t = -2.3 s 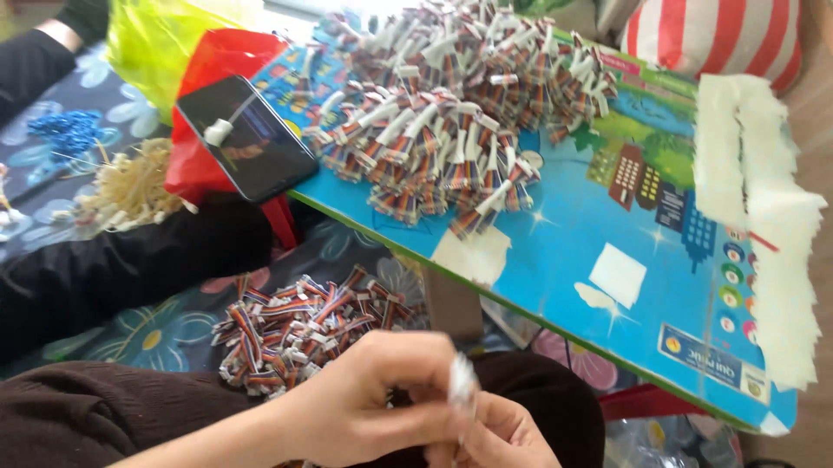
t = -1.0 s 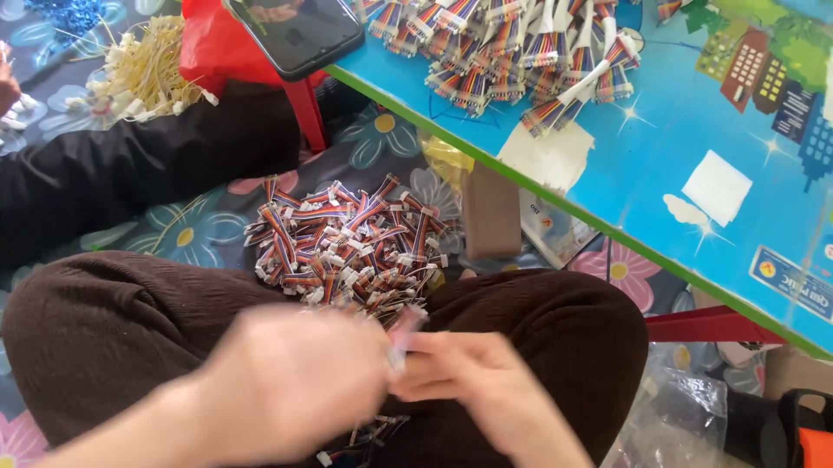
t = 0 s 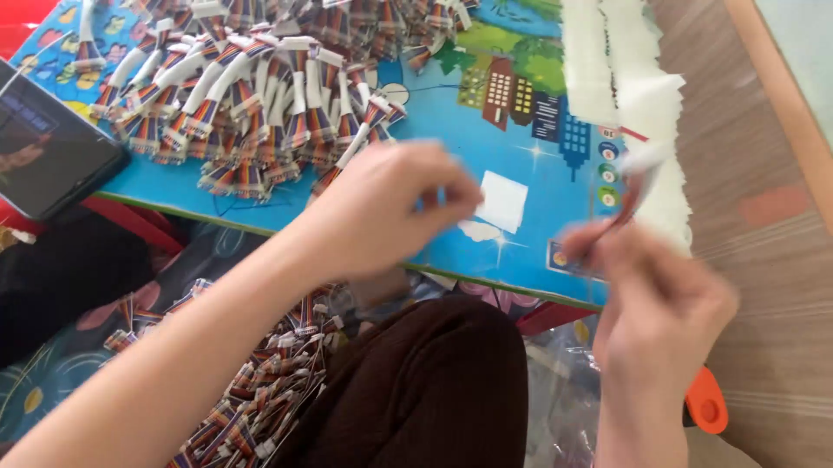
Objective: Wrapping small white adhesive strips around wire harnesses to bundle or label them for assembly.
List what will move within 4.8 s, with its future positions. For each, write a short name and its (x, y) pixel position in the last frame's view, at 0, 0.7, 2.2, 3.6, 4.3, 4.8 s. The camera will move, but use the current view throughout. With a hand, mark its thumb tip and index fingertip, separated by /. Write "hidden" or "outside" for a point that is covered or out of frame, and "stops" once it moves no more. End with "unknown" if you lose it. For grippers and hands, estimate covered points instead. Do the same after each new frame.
multicolored wire harness: (620, 214) (612, 180) (587, 179) (429, 289) (373, 315) (365, 335)
small white adhesive square: (502, 202) (502, 202) (505, 200) (372, 325) (367, 333) (375, 336)
left hand: (465, 218)/(472, 214) (490, 179)/(489, 168) (501, 171)/(486, 168) (347, 341)/(350, 354) (365, 342)/(324, 375) (320, 303)/(324, 398)
right hand: (589, 262)/(584, 246) (603, 205)/(602, 190) (582, 206)/(583, 193) (434, 329)/(418, 310) (385, 370)/(382, 339) (381, 371)/(391, 360)

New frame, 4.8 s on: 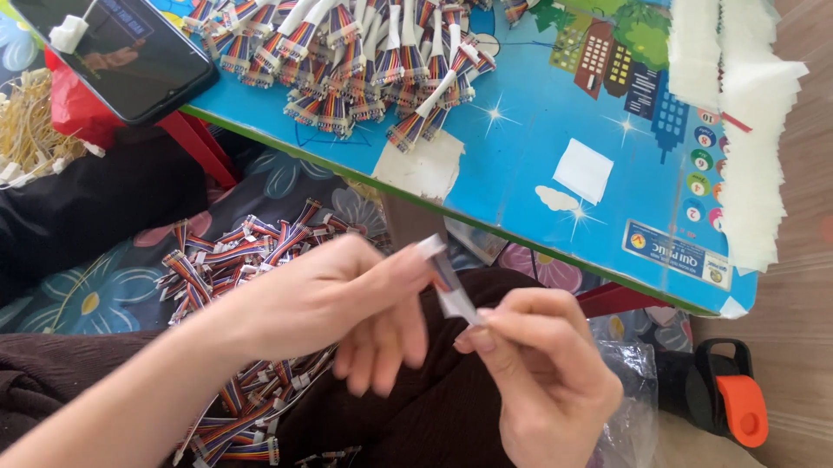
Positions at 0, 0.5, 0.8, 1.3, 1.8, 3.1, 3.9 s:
multicolored wire harness: (461, 299) (426, 346) (434, 359) (414, 348) (394, 356) (219, 7) hidden
small white adhesive square: (457, 303) (435, 337) (424, 360) (409, 347) (391, 357) hidden hidden
left hand: (427, 260)/(413, 355) (408, 360)/(382, 365) (409, 376)/(409, 366) (390, 352)/(388, 348) (387, 362)/(380, 355) (281, 25)/(243, 45) (268, 412)/(280, 396)
right hand: (469, 337)/(483, 328) (436, 371)/(456, 370) (438, 377)/(432, 360) (432, 364)/(432, 351) (417, 365)/(412, 356) (428, 305)/(416, 285) (353, 368)/(329, 383)

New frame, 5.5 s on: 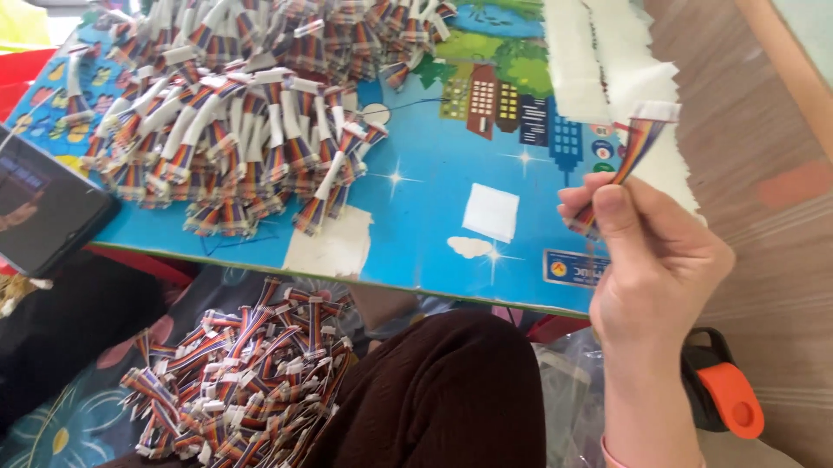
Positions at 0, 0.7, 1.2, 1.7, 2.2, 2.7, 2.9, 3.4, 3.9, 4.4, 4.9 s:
multicolored wire harness: (625, 169) (609, 170) (606, 171) (599, 173) (592, 168) (578, 191) (441, 335) (348, 373) (301, 390) (286, 398) (291, 419)
small white adhesive square: (491, 212) (491, 212) (491, 212) (491, 212) (459, 256) (412, 323) (359, 353) (270, 420) (294, 418) (281, 408) (301, 408)
right hand: (600, 193)/(598, 177) (588, 198)/(586, 182) (582, 200)/(581, 183) (577, 199)/(575, 183) (573, 193)/(568, 180) (548, 231)/(539, 216) (442, 363)/(425, 368) (349, 408)/(334, 385) (315, 435)/(300, 402) (304, 446)/(299, 409) (319, 446)/(319, 433)

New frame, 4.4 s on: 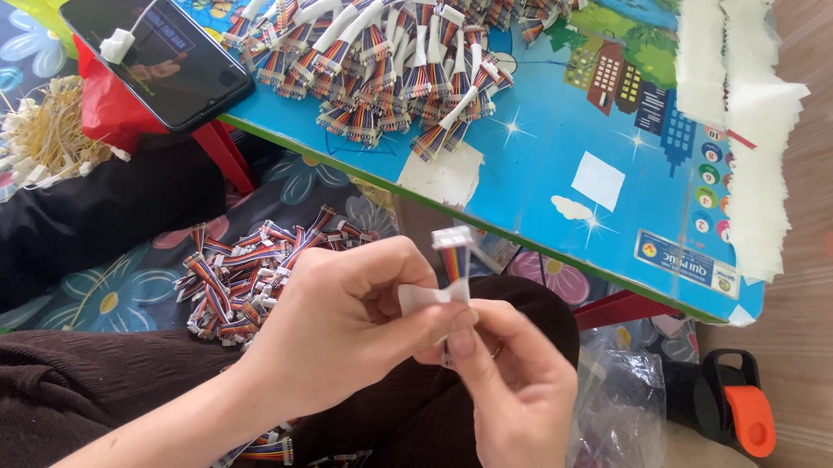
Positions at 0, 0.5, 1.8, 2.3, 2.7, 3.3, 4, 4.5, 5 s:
multicolored wire harness: (456, 294) (448, 315) (386, 359) (378, 362) (386, 363) (396, 358) outside hidden hidden
small white adhesive square: (433, 306) (444, 312) (391, 359) (384, 363) (387, 364) (398, 359) hidden hidden hidden
left hand: (452, 313)/(421, 321) (409, 278)/(401, 335) (373, 361)/(369, 362) (372, 371)/(369, 360) (368, 368)/(350, 370) (386, 362)/(380, 345) (401, 19)/(369, 61) (309, 259)/(290, 260) (265, 368)/(254, 363)
right hand: (457, 341)/(448, 311) (461, 347)/(469, 334) (410, 389)/(405, 359) (405, 370)/(399, 356) (395, 379)/(396, 358) (408, 367)/(403, 350) (445, 325)/(420, 310) (456, 320)/(425, 300) (388, 352)/(369, 360)

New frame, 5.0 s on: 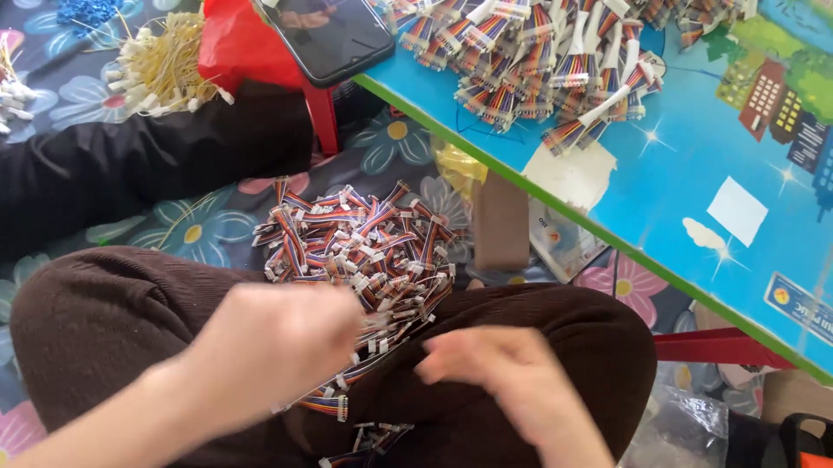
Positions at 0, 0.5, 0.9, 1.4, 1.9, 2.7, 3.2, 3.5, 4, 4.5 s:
multicolored wire harness: (371, 325) (449, 387) (661, 350) outside outside (735, 300) (643, 280) (645, 279) (622, 287) (578, 325)
small white adhesive square: (737, 211) (737, 211) (737, 211) (737, 211) (737, 211) (622, 306) (604, 305) (594, 296) (592, 293) (566, 323)
left hand: (350, 338)/(342, 332) (444, 398)/(459, 394) (653, 347)/(672, 329) (754, 178)/(731, 173) (767, 194)/(793, 180) (634, 307)/(627, 309) (653, 317)/(609, 299) (661, 301)/(615, 294) (637, 244)/(602, 275) (570, 339)/(573, 342)
right hand: (462, 346)/(437, 349) (450, 396)/(426, 404) (659, 403)/(646, 420) outside outside (736, 332)/(706, 305) (630, 325)/(620, 285) (648, 340)/(631, 287) (632, 336)/(643, 322) (571, 359)/(601, 366)

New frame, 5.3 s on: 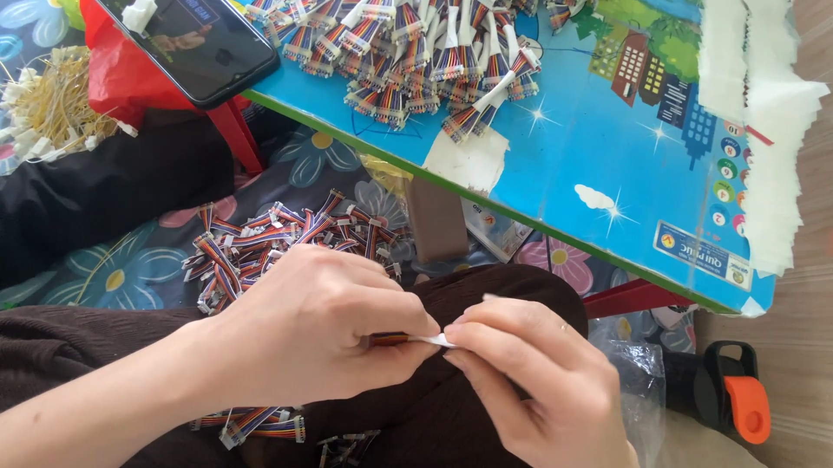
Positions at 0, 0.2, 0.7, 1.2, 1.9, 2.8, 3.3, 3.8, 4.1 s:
multicolored wire harness: (433, 339) (436, 338) (431, 357) (449, 301) hidden hidden hidden hidden hidden
small white adhesive square: (436, 341) (436, 338) (449, 324) (460, 313) hidden hidden hidden hidden hidden
long white backing paper strip: (776, 130) (776, 130) (776, 130) (776, 130) (776, 130) outside outside hidden (670, 452)
left hand: (416, 343)/(413, 348) (414, 343)/(415, 339) (423, 365)/(400, 351) (442, 334)/(452, 321) outside (438, 20)/(441, 5) (724, 271)/(766, 242) (676, 335)/(679, 357) (561, 399)/(504, 390)
right hand: (453, 360)/(455, 340) (463, 359)/(454, 337) (449, 369)/(439, 352) (472, 322)/(456, 308) outside/(814, 210) outside outside outside (743, 458)/(708, 386)

